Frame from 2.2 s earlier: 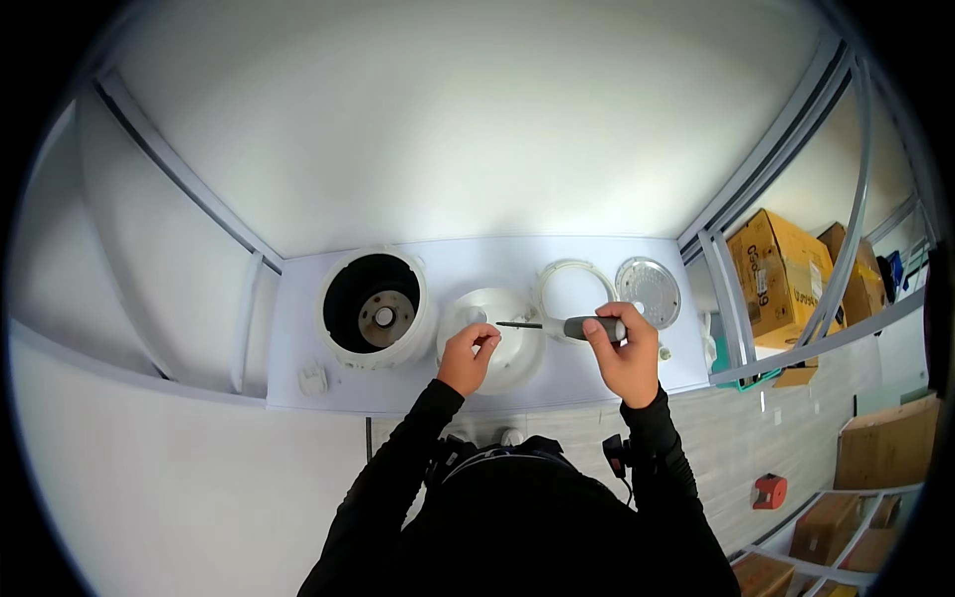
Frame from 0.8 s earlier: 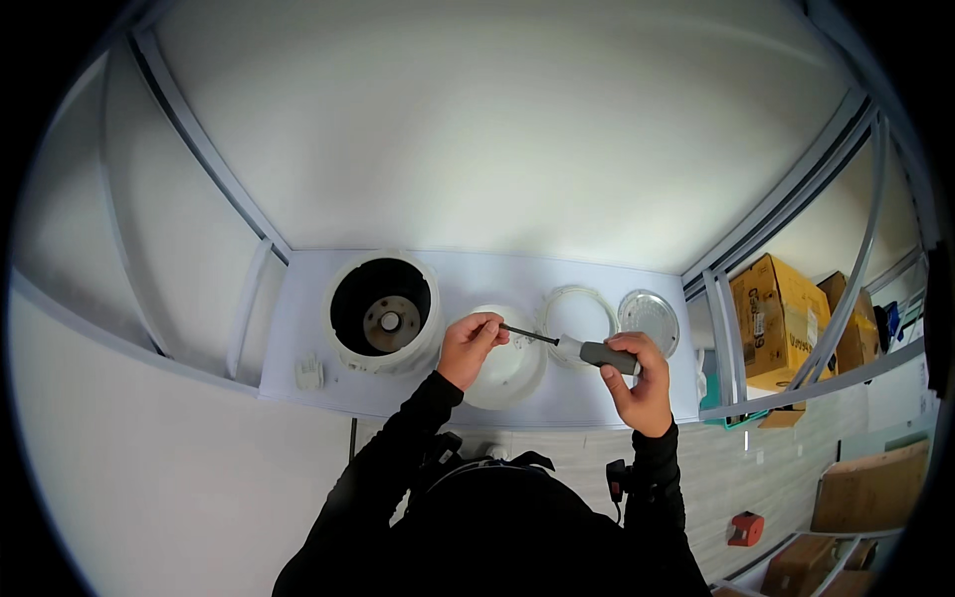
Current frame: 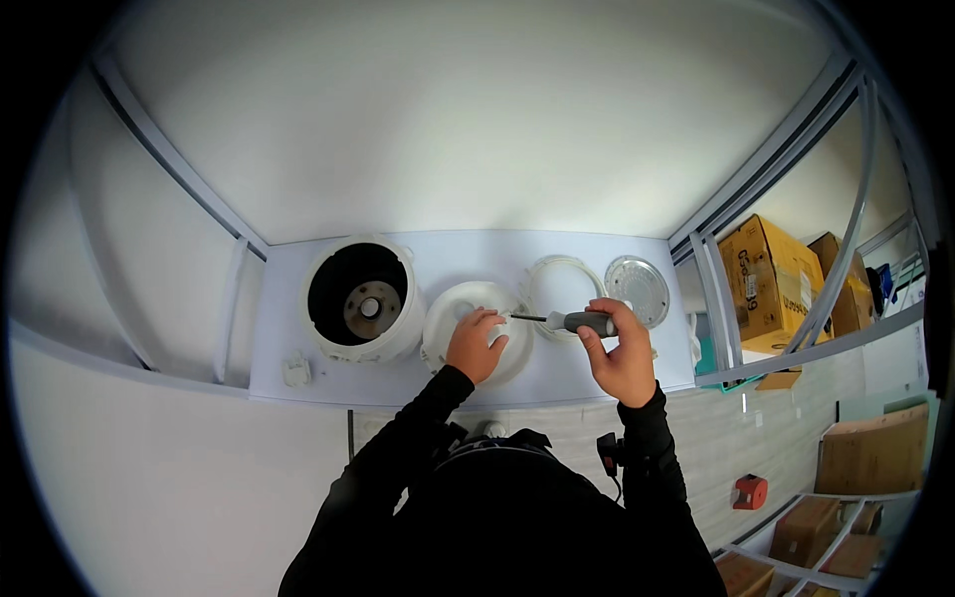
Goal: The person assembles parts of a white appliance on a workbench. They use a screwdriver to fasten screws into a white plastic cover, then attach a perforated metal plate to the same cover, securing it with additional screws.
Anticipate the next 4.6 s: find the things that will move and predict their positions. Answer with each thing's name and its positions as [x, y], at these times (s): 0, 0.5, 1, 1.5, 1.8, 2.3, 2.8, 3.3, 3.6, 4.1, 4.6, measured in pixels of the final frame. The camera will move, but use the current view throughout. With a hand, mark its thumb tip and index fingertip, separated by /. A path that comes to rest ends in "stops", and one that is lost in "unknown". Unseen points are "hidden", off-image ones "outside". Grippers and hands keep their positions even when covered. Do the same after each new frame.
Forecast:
gray-handled screwdriver: [564, 321] [562, 332] [561, 341] [557, 347] [550, 348] [538, 342] [542, 339] [539, 354] [543, 344] [541, 340] [556, 333]
white plastic cooker lid: [477, 333] [477, 340] [485, 347] stops
left hand: [503, 339]/[500, 317] [491, 354]/[496, 333] [498, 369]/[512, 346] [495, 370]/[515, 354] [496, 370]/[516, 354] [497, 367]/[518, 353] [500, 368]/[518, 352] [500, 368]/[519, 352] [500, 368]/[520, 352] [502, 368]/[519, 351] [488, 373]/[491, 360]
right hand: [582, 331]/[594, 304] [573, 340]/[578, 318] [571, 347]/[573, 324] [567, 351]/[571, 329] [553, 355]/[558, 331] [533, 345]/[548, 313] [552, 342]/[553, 327] [552, 368]/[548, 348] [545, 342]/[566, 332] [541, 347]/[556, 327] [564, 329]/[583, 322]

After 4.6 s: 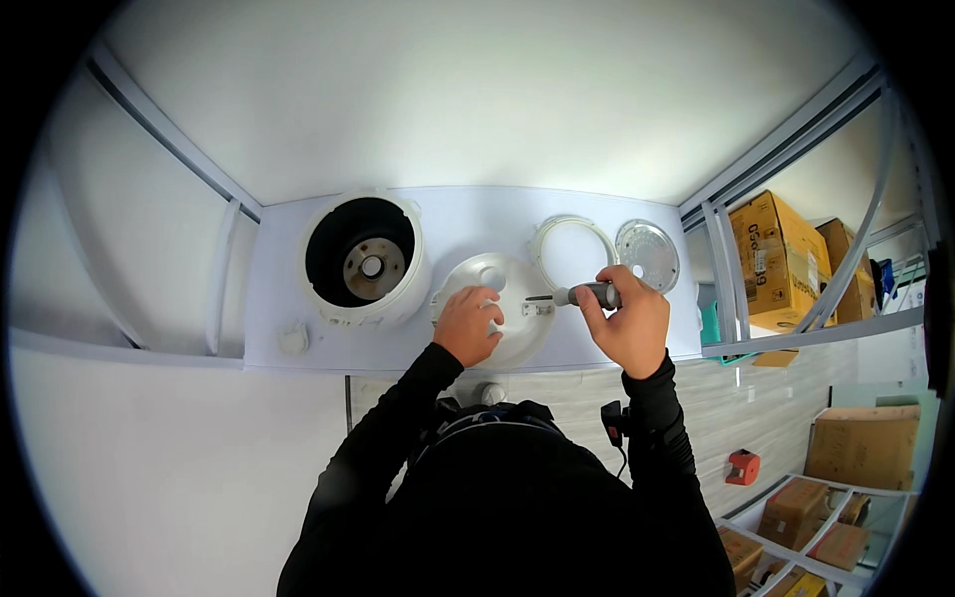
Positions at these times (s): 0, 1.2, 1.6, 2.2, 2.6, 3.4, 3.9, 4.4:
gray-handled screwdriver: [573, 296] [585, 298] [585, 294] [585, 288] [586, 285] [586, 282] [571, 291] [567, 293]
left hand: [496, 335]/[499, 322] [492, 301]/[493, 297] [490, 289]/[496, 282] [492, 289]/[499, 283] [501, 290]/[510, 285] [503, 317]/[503, 285] [494, 327]/[511, 299] [494, 327]/[511, 297]
right hand: [582, 291]/[602, 284] [611, 293]/[620, 288] [616, 289]/[624, 284] [614, 297]/[624, 273] [615, 292]/[626, 269] [603, 292]/[611, 270] [583, 301]/[588, 279] [580, 301]/[584, 279]

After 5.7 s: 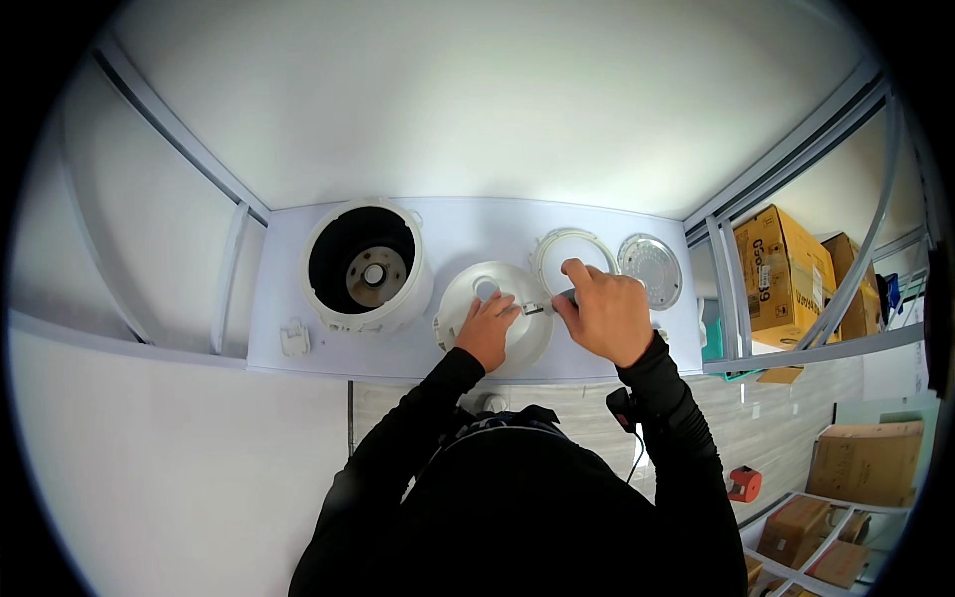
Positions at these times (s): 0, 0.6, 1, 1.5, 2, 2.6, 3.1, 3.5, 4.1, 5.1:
gray-handled screwdriver: [555, 304] [549, 304] [553, 308] [558, 302] [559, 304] [563, 305] [596, 285] [567, 287] [558, 294] hidden
white plastic cooker lid: [495, 316] [495, 316] [494, 316] [497, 316] [497, 315] [496, 315] [491, 313] [490, 314] [496, 303] [508, 272]
right hand: [563, 309]/[570, 276] [562, 301]/[577, 271] [568, 300]/[582, 269] [556, 303]/[572, 277] [562, 302]/[577, 277] [571, 309]/[577, 286] [614, 285]/[624, 275] [580, 302]/[589, 290] [562, 307]/[573, 294] [514, 326]/[512, 299]

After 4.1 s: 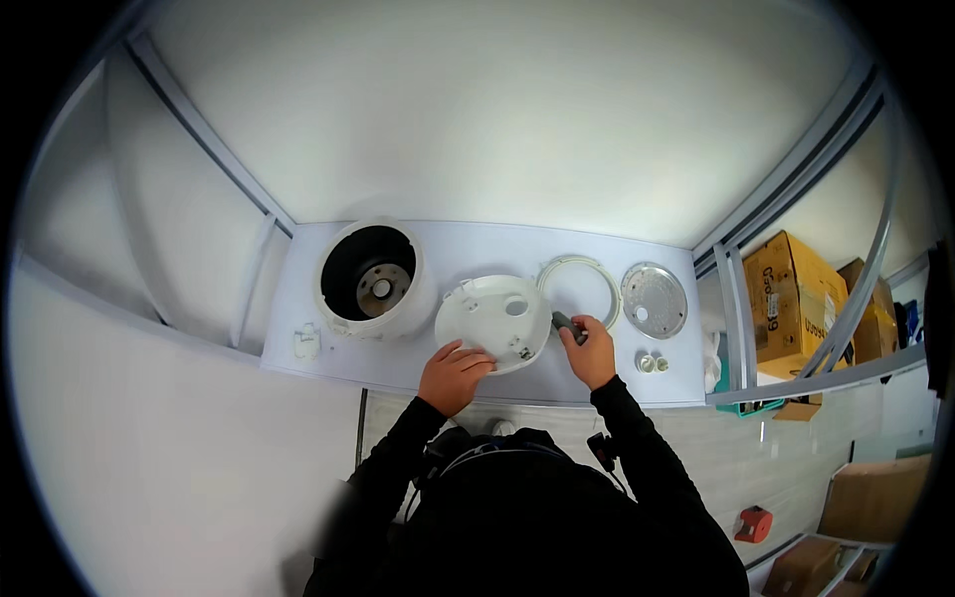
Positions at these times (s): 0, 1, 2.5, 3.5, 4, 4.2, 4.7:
gray-handled screwdriver: [558, 319] hidden [478, 341] stops
white plastic cooker lid: [494, 324] [496, 292] [361, 405] [340, 395] [336, 389] [336, 386] [333, 377]
left hand: [478, 373]/[491, 369] [475, 364]/[487, 361] [323, 417]/[313, 406] [328, 411]/[291, 362] [321, 398]/[288, 361] [319, 396]/[286, 356] [315, 389]/[284, 339]
right hand: [560, 332]/[572, 319] [514, 349]/[513, 322] [393, 410]/[414, 385] [366, 401]/[388, 379] [361, 398]/[387, 375] [361, 397]/[386, 374] [361, 390]/[382, 370]

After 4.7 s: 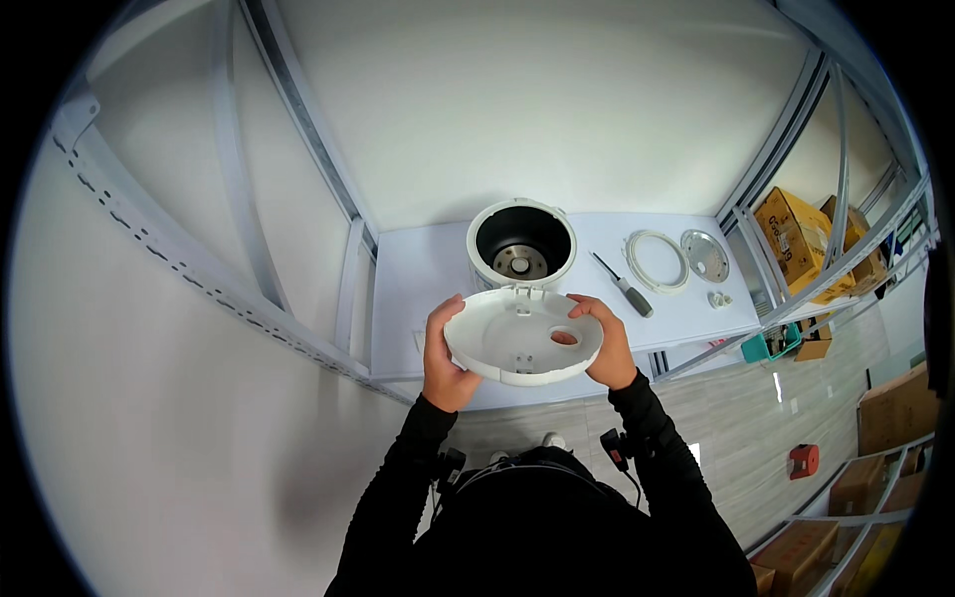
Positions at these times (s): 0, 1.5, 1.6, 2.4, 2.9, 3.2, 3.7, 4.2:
white plastic cooker lid: [522, 334] [530, 242] [530, 239] [525, 228] [525, 241] stops
left hand: [496, 356]/[462, 305] [493, 283]/[454, 238] [493, 282]/[454, 236] [490, 243]/[463, 224] [491, 243]/[469, 234] [491, 243]/[468, 241] [494, 262]/[461, 246] [523, 304]/[470, 246]
right hand: [553, 340]/[572, 316] [563, 276]/[575, 242] [563, 275]/[575, 243] [552, 250]/[568, 231] [551, 251]/[569, 253] [553, 251]/[571, 253] [565, 258]/[585, 244] [548, 299]/[575, 243]

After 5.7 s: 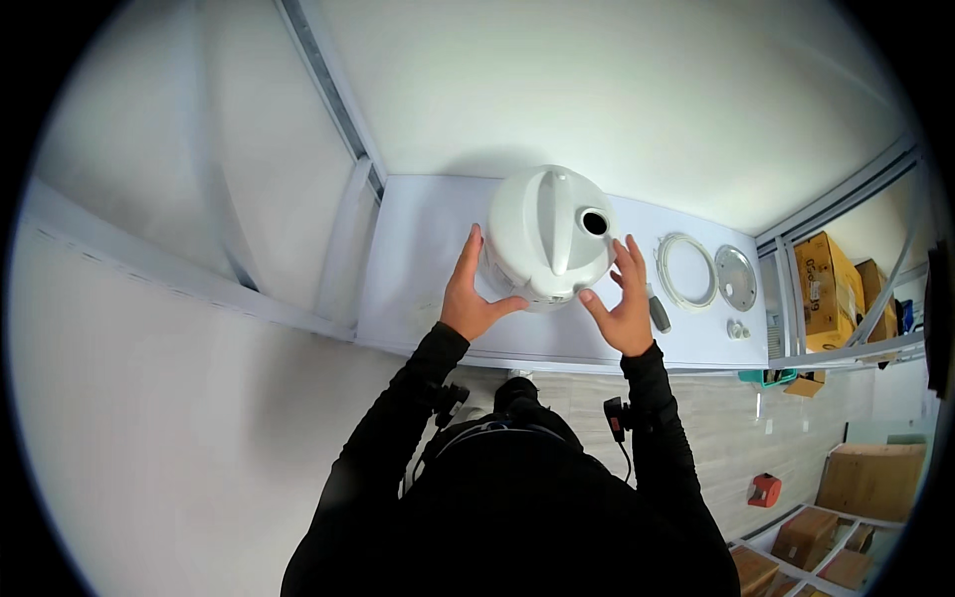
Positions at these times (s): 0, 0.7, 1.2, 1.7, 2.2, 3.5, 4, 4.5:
small white plastic hinge cover: [425, 313] [430, 310] [417, 305] [534, 352] [548, 328] [550, 303] [543, 301] [551, 302]
left hand: [519, 299]/[478, 230] [455, 323]/[407, 299] [440, 318]/[405, 294] [511, 379]/[527, 326] [526, 350]/[532, 334] [526, 307]/[518, 297] [524, 303]/[515, 293] [536, 305]/[530, 270]
right hand: [581, 294]/[617, 242] [525, 326]/[532, 327] [535, 336]/[540, 333] [539, 353]/[543, 315] [553, 334]/[560, 316] [554, 315]/[574, 303] [551, 309]/[574, 301] [550, 307]/[573, 305]

